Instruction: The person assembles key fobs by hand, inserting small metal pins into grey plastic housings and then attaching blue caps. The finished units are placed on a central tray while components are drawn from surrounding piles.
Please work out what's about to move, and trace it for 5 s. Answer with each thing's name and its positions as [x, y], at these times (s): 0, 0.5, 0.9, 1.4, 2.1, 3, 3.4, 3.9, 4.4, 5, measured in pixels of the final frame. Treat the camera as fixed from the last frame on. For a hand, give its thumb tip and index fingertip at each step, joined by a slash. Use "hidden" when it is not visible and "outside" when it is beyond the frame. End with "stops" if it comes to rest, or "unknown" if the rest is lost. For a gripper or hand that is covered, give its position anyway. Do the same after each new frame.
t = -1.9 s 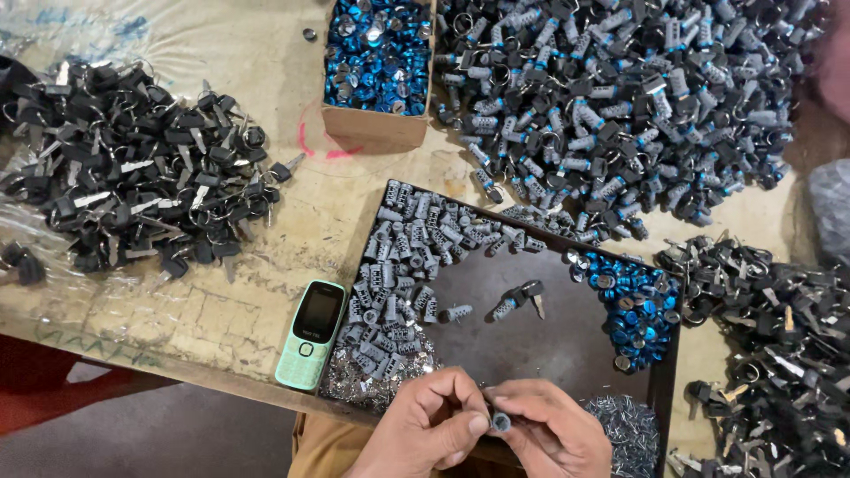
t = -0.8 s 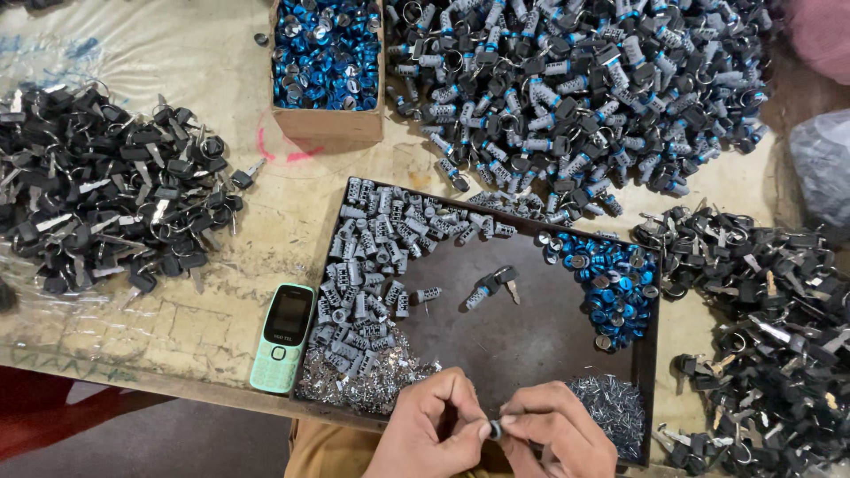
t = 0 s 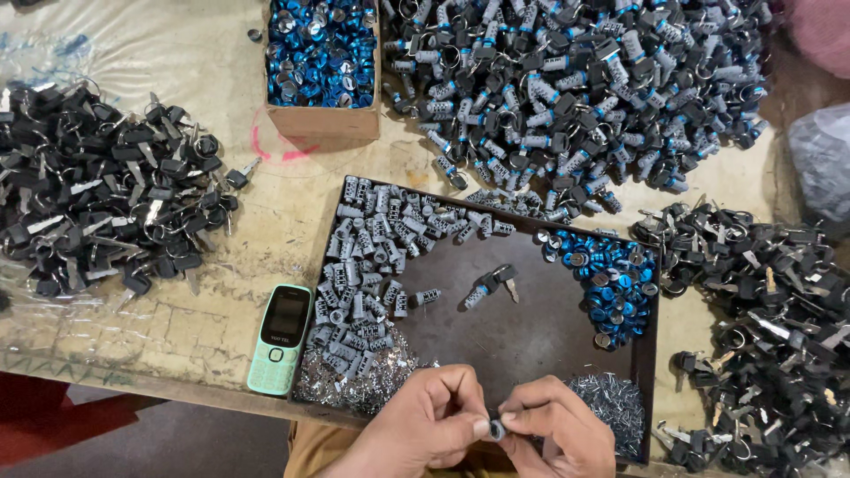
grey plastic lock housing: [495, 430] [498, 419] hidden hidden hidden [481, 422] [464, 412] [444, 399] [447, 408] [452, 407]
black keys with blue-capped lock cylinder: [491, 283] [491, 283] [491, 283] [491, 283] [491, 283] [491, 283] [491, 283] [489, 282] [476, 443] [503, 416]
blue metal cap: hidden hidden hidden hidden hidden [493, 421] [474, 409] [451, 394] [458, 412] [462, 411]
left hand: [482, 433]/[465, 426] [485, 422]/[471, 420] [484, 421]/[479, 412] [450, 401]/[446, 391] [455, 405]/[455, 389] [492, 436]/[473, 421] [486, 432]/[489, 393] [448, 393]/[451, 386] [461, 412]/[460, 395] [480, 436]/[480, 411]
right hand: [489, 423]/[512, 418] [503, 415]/[519, 412] [473, 420]/[505, 413] [537, 304]/[541, 294] [550, 287]/[547, 270] [501, 433]/[496, 410] [474, 448]/[487, 404] [507, 285]/[507, 261] [493, 429]/[492, 411] [502, 419]/[496, 372]

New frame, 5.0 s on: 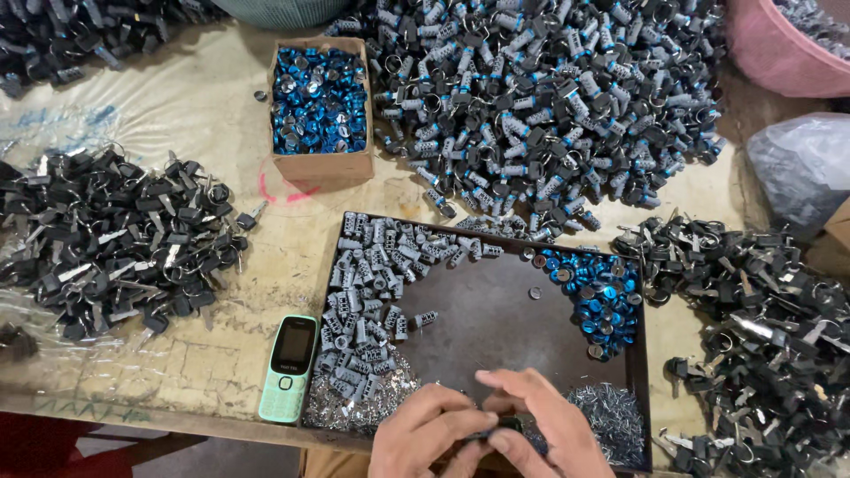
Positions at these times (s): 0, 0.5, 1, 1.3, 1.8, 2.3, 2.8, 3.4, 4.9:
grey plastic lock housing: [456, 422] [460, 423] [488, 447] [468, 436] hidden hidden hidden hidden hidden
black keys with blue-capped lock cylinder: [506, 428] [515, 438] [523, 447] [499, 445] hidden hidden hidden hidden hidden
blue metal cap: [465, 425] [468, 426] [496, 448] [484, 441] hidden hidden hidden hidden hidden
left hand: [483, 445]/[481, 419] [462, 416]/[476, 417] [484, 437]/[499, 439] [478, 444]/[483, 427] [488, 461]/[490, 447] [444, 409]/[447, 381] [423, 395]/[416, 378] [438, 411]/[428, 396] [450, 440]/[439, 437]
right hand: [505, 431]/[497, 386] [496, 448]/[480, 416] [508, 443]/[507, 434] [508, 437]/[507, 412] [499, 438]/[489, 401] [527, 418]/[524, 409] [443, 413]/[431, 392] [463, 408]/[450, 388] [548, 392]/[547, 379]

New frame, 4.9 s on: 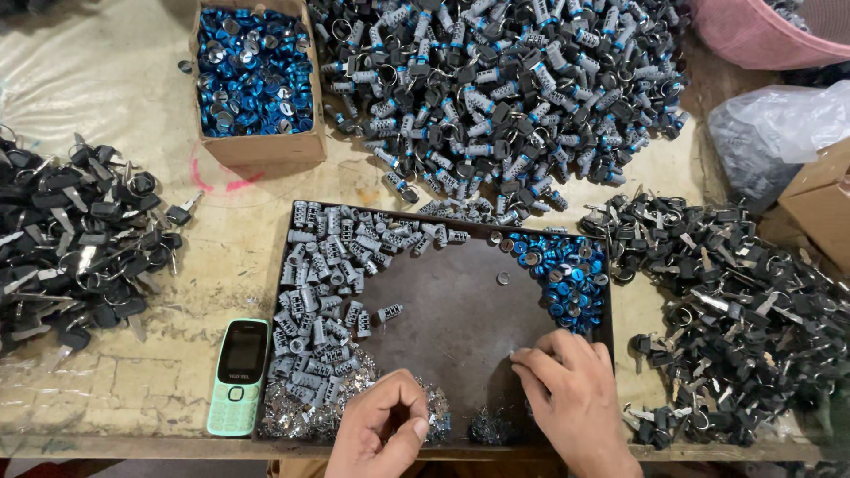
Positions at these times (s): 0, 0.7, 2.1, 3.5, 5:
grey plastic lock housing: [390, 312] [390, 312] [390, 312] [390, 312] [454, 430]
left hand: [422, 427]/[410, 425] [484, 420]/[478, 425] [470, 425]/[463, 430] [490, 430]/[480, 430] [444, 429]/[425, 426]
right hand: [518, 370]/[518, 357] [505, 421]/[502, 419] [598, 409]/[599, 401] [500, 434]/[513, 425] [455, 420]/[460, 405]

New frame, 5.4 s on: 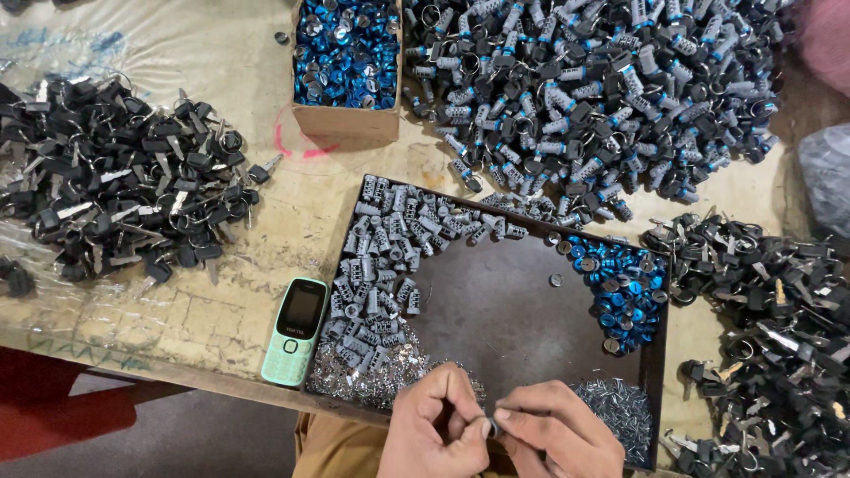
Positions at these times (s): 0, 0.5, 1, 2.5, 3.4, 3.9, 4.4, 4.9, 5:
grey plastic lock housing: [491, 428] hidden hidden [484, 414] [492, 413] [480, 419] [480, 419] [480, 418] [469, 408]
blue metal cap: hidden hidden [548, 326] [490, 413] [497, 411] [489, 419] [490, 418] [491, 418] [482, 408]
pair of black-headed keys on a ring: hidden hidden hidden hidden [606, 430] [518, 447] [508, 433] [508, 420] [504, 410]
left hand: [487, 422]/[466, 418] [494, 412]/[486, 400] [459, 403]/[458, 393] [493, 422]/[488, 405] [493, 412]/[503, 408] [487, 420]/[494, 403] [479, 448]/[494, 411] [499, 430]/[493, 398] [491, 424]/[484, 393]
right hand: [498, 418]/[503, 410] [480, 411]/[507, 394] [550, 331]/[559, 324] [531, 453]/[550, 402] [612, 437]/[596, 421] [531, 448]/[545, 453] [512, 438]/[527, 439] [505, 415]/[500, 379] [520, 408]/[508, 383]

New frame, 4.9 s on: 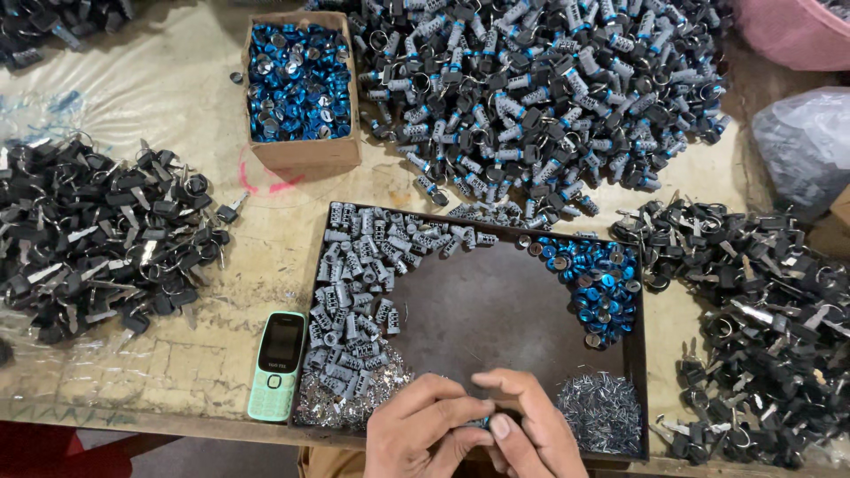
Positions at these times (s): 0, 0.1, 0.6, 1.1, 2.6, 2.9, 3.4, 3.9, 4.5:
grey plastic lock housing: [474, 424] [462, 415] [482, 435] [460, 419] [458, 284] stops
blue metal cap: [485, 422] [475, 414] [489, 436] [470, 424] [473, 284] stops
pair of black-headed keys on a ring: [503, 422] [497, 413] [520, 439] [490, 436] [490, 282] stops
left hand: [490, 434]/[480, 402] [481, 429]/[471, 399] [476, 425]/[492, 431] [466, 425]/[469, 411] [407, 396]/[405, 385] [457, 431]/[448, 413] [483, 467]/[479, 463] [456, 438]/[448, 436] [496, 426]/[489, 429]
right hand: [498, 417]/[491, 382] [512, 409]/[498, 385] [485, 447]/[498, 415] [502, 435]/[491, 391] [485, 367]/[478, 357] [491, 400]/[491, 388] [496, 474]/[502, 450] [524, 370]/[519, 358] [507, 430]/[510, 428]

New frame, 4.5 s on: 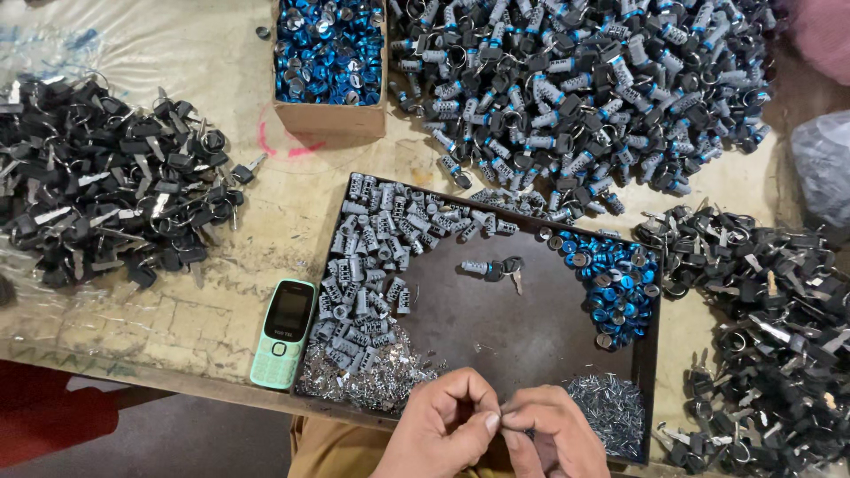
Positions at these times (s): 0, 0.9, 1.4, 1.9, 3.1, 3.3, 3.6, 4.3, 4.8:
grey plastic lock housing: hidden hidden hidden hidden hidden hidden hidden [478, 388] [476, 412]
left hand: [499, 414]/[492, 416] [494, 417]/[487, 417] [479, 428]/[475, 429] [507, 443]/[498, 443] [489, 413]/[480, 415] [451, 397]/[442, 399] [435, 398]/[428, 401] [457, 414]/[452, 415] [458, 408]/[449, 412]
right hand: [510, 419]/[513, 417] [529, 416]/[529, 398] [624, 427]/[630, 415] [564, 443]/[565, 441] [518, 406]/[532, 388] [490, 329]/[495, 303] [414, 289]/[418, 274] [487, 407]/[481, 382] [490, 417]/[491, 385]

